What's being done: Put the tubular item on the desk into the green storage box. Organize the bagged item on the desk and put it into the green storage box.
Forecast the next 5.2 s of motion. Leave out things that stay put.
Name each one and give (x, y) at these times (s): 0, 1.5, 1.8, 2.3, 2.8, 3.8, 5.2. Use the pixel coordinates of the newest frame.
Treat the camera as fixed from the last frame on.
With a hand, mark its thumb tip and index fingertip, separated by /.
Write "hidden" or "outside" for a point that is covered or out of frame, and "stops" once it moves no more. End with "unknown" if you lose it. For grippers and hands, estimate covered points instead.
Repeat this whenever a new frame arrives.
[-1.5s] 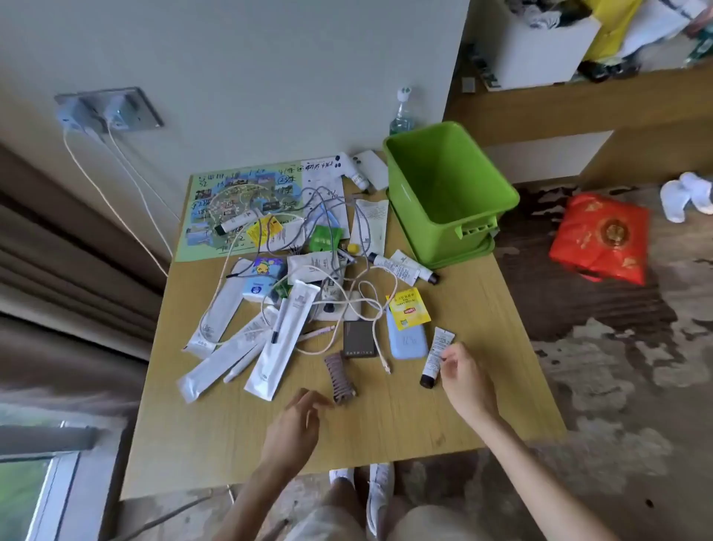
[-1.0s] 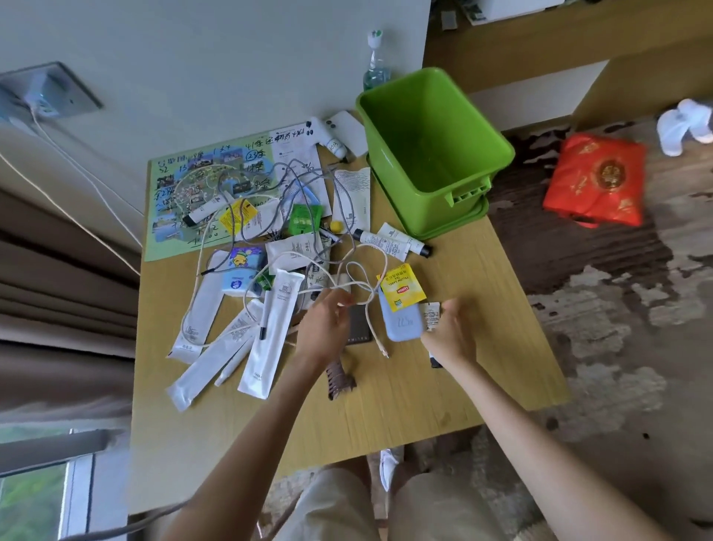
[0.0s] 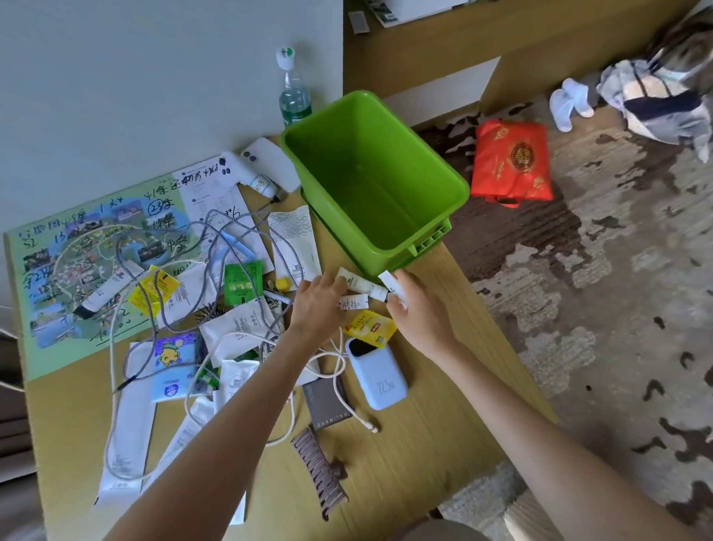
white tube with black cap: (392, 287) (331, 268) (388, 158) (352, 206) (362, 264) stops
white tube with black cap: (362, 284) (328, 248) (380, 143) (346, 205) (357, 254) stops
white tube with black cap: (350, 302) (241, 232) (294, 170) (294, 175) (289, 178) (366, 229) (359, 243)
green storage box: (373, 181) (373, 181) (373, 181) (367, 189) (360, 205) (353, 201) (366, 202)
yellow tea bag sachet: (371, 328) (371, 328) (371, 328) (371, 328) (371, 328) (371, 328) (309, 310)
left hand: (349, 306)/(343, 285) (259, 234)/(251, 240) (332, 168)/(308, 183) (310, 196)/(282, 168) (303, 191)/(281, 168) (359, 198)/(364, 186) (304, 310)/(298, 311)
right hand: (393, 292)/(392, 277) (326, 280)/(342, 259) (375, 169)/(391, 161) (365, 222)/(355, 199) (368, 236)/(355, 215) (410, 194)/(416, 152) (364, 376)/(382, 330)

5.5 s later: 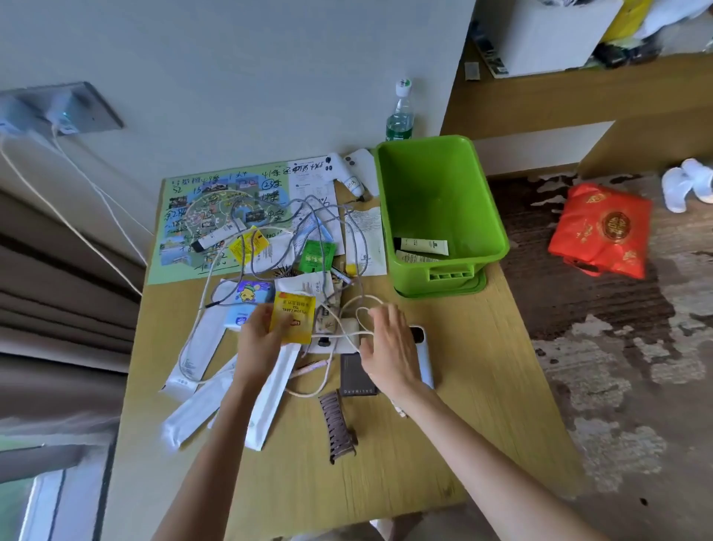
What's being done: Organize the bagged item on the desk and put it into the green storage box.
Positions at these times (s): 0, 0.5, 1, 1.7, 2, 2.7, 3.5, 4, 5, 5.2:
yellow tea bag sachet: (293, 318) (265, 386) (276, 388) (260, 397) (262, 396) (250, 396) (210, 369) (236, 334) (229, 316) (229, 316)
long white packet: (271, 396) (271, 384) (255, 400) (251, 400) (246, 402) (222, 419) (176, 391) (207, 341) (184, 312) (180, 313)
long white packet: (203, 404) (203, 404) (198, 408) (234, 372) (237, 391) (213, 420) (222, 378) (251, 330) (248, 322) (248, 322)
long white packet: (203, 338) (203, 338) (203, 338) (203, 338) (203, 338) (203, 338) (203, 338) (203, 338) (218, 335) (203, 330)
left hand: (287, 313)/(286, 316) (261, 373)/(260, 382) (223, 385)/(227, 382) (223, 403)/(209, 407) (229, 397)/(204, 396) (190, 407)/(180, 417) (205, 365)/(189, 353) (190, 334)/(193, 328) (207, 332)/(197, 325) (197, 317)/(191, 316)
right hand: (367, 338)/(369, 318) (284, 373)/(293, 386) (286, 379)/(288, 381) (262, 377)/(267, 379) (266, 376)/(267, 383) (252, 375)/(252, 372) (211, 345)/(240, 324) (236, 324)/(242, 317) (232, 308)/(240, 303) (234, 310)/(240, 304)

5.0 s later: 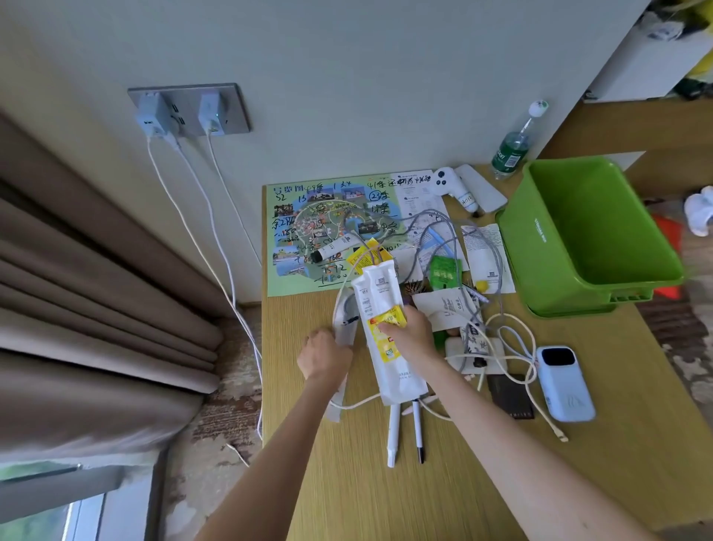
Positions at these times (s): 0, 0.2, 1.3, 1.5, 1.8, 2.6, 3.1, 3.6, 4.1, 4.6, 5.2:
yellow tea bag sachet: (389, 334) (390, 334) (482, 305) (522, 300) (598, 263) (627, 197) (552, 253) (554, 243) (557, 234) (560, 223) (560, 223)
long white packet: (391, 331) (391, 333) (489, 304) (528, 300) (602, 257) (630, 196) (556, 254) (599, 249) stops
long white packet: (378, 338) (378, 338) (474, 312) (511, 305) (584, 263) (615, 203) (551, 260) hidden hidden hidden hidden
long white packet: (341, 351) (331, 347) (469, 304) (500, 297) (566, 257) (604, 204) (539, 263) (583, 257) stops
flat white sachet: (443, 309) (443, 309) hidden hidden (462, 304) (447, 265) (508, 222) (595, 193) (592, 219) stops
left hand: (344, 349)/(327, 341) (341, 333)/(328, 332) (463, 266)/(457, 278) (473, 256)/(471, 270) (472, 317)/(455, 290) (444, 244)/(436, 249) (489, 201)/(484, 211) (558, 187)/(553, 193) (434, 256)/(433, 252) (377, 269)/(368, 270) (398, 261)/(351, 270)
right hand: (381, 325)/(385, 319) (383, 326)/(386, 320) (475, 292)/(474, 284) (511, 290)/(511, 280) (587, 251)/(589, 243) (621, 189)/(641, 189) (544, 248)/(562, 246) (600, 196)/(601, 188) (575, 214)/(576, 201) (500, 240)/(500, 238) (492, 255)/(504, 241)

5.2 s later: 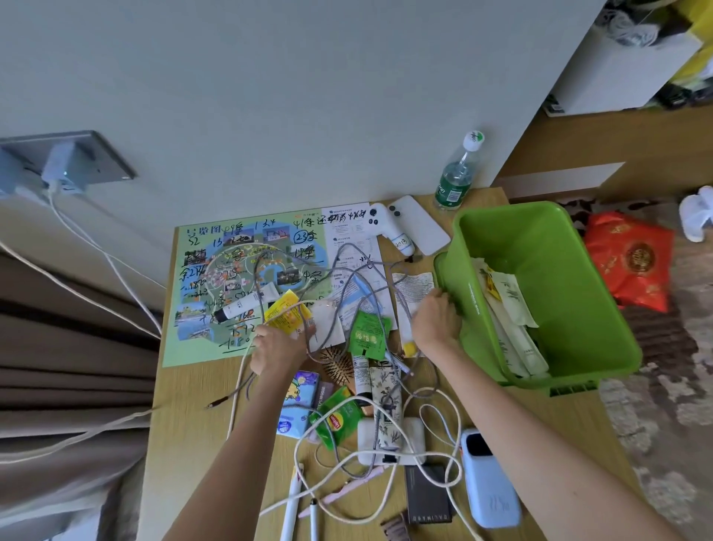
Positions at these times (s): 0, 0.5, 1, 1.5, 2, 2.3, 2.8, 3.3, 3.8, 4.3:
yellow tea bag sachet: (287, 313) (282, 305) (270, 325) (305, 296) (265, 307) (266, 336) hidden hidden hidden hidden
white sachet with wavy lines: (413, 303) (407, 299) (411, 265) (346, 295) (300, 323) (296, 351) (298, 337) (292, 337) (298, 345) (278, 325)
green tea bag sachet: (370, 335) (370, 335) (370, 335) (370, 335) (370, 335) (361, 335) (336, 320) (290, 330) (275, 344) (253, 325)
blue and white packet: (362, 298) (362, 298) (362, 298) (362, 298) (362, 298) (362, 298) (357, 299) (353, 301) (348, 303) (343, 301)
left hand: (311, 324)/(259, 333) (294, 314)/(279, 335) (266, 315)/(271, 334) (298, 285)/(299, 292) (280, 303)/(277, 316) (277, 330)/(271, 332) (276, 316)/(277, 321) (290, 323)/(279, 310) (277, 335)/(265, 331) (255, 318)/(243, 309)
right hand: (421, 313)/(436, 296) (410, 313)/(418, 314) (415, 287)/(431, 268) (334, 287)/(331, 274) (360, 322)/(353, 315) (372, 358)/(365, 317) (338, 315)/(339, 313) (328, 307)/(332, 304) (335, 330)/(363, 312) (313, 322)/(355, 314)

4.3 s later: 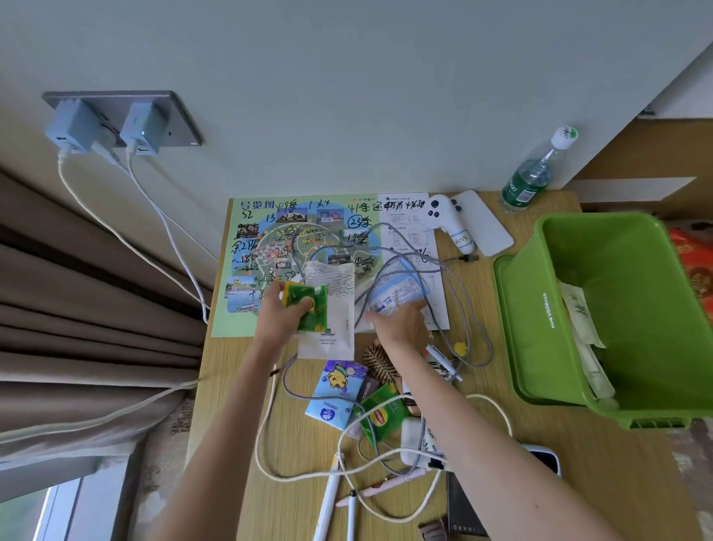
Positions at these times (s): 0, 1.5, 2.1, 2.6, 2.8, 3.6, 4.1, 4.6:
yellow tea bag sachet: hidden hidden hidden hidden hidden (295, 272) (358, 267) (307, 280)
white sachet with wavy lines: (329, 310) (318, 298) (349, 304) (324, 305) (327, 307) (338, 316) (343, 352) (337, 357)
green tea bag sachet: (305, 307) (292, 299) (320, 303) (302, 301) (304, 304) (311, 297) (359, 300) (306, 297)
small white sachet: hidden (362, 295) (384, 284) (391, 297) (395, 292) (443, 263) (435, 282) (407, 275)
blue and white packet: (396, 293) (393, 277) hidden hidden hidden (407, 287) (398, 339) (340, 307)
left hand: (307, 299)/(296, 290) (294, 291)/(284, 283) (327, 298)/(323, 287) (302, 292)/(290, 283) (304, 295)/(293, 286) (308, 288)/(296, 277) (361, 290)/(355, 269) (336, 301)/(323, 291)
right hand: (364, 311)/(406, 308) (379, 306)/(383, 297) (376, 281)/(384, 282) (409, 278)/(413, 284) (377, 297)/(419, 281) (430, 278)/(440, 268) (425, 310)/(425, 277) (410, 271)/(403, 269)

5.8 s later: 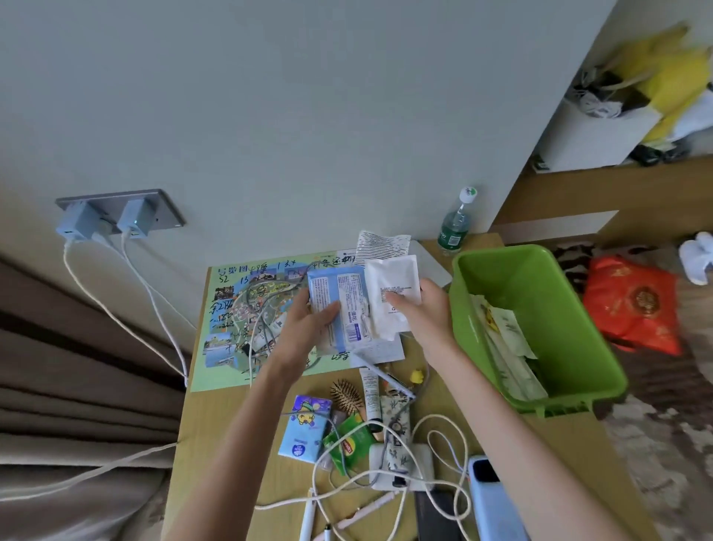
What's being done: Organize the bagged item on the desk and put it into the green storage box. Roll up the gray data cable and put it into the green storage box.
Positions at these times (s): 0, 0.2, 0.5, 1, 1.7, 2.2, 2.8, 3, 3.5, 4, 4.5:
white sachet with wavy lines: (381, 251) (478, 257) (518, 329) (515, 358) (515, 358) (515, 358) (515, 358) hidden hidden hidden hidden
small white sachet: (393, 293) (489, 273) (523, 337) (534, 354) (534, 354) (534, 354) (534, 354) (534, 354) hidden hidden hidden
blue and white packet: (340, 308) (395, 298) (429, 300) (512, 298) (513, 315) stops
gray data cable: (267, 312) (267, 312) (267, 312) (267, 312) (267, 312) (401, 331) (385, 320) (379, 283) (381, 249) (347, 216) (343, 259)
left hand: (337, 305)/(332, 288) (395, 294)/(390, 279) (438, 294)/(430, 278) (507, 283)/(513, 286) (414, 346)/(412, 339) (393, 415)/(388, 413) (386, 374)/(388, 395) (363, 338)/(369, 355) (338, 316)/(340, 317) (345, 317)/(340, 313) (291, 364)/(303, 361)
right hand: (386, 296)/(395, 291) (484, 279)/(492, 276) (523, 330)/(536, 329) (530, 307)/(528, 295) (462, 324)/(458, 317) (418, 396)/(412, 393) (415, 319)/(422, 320) (431, 286)/(438, 292) (448, 256)/(450, 264) (408, 254)/(415, 262) (390, 259)/(428, 227)

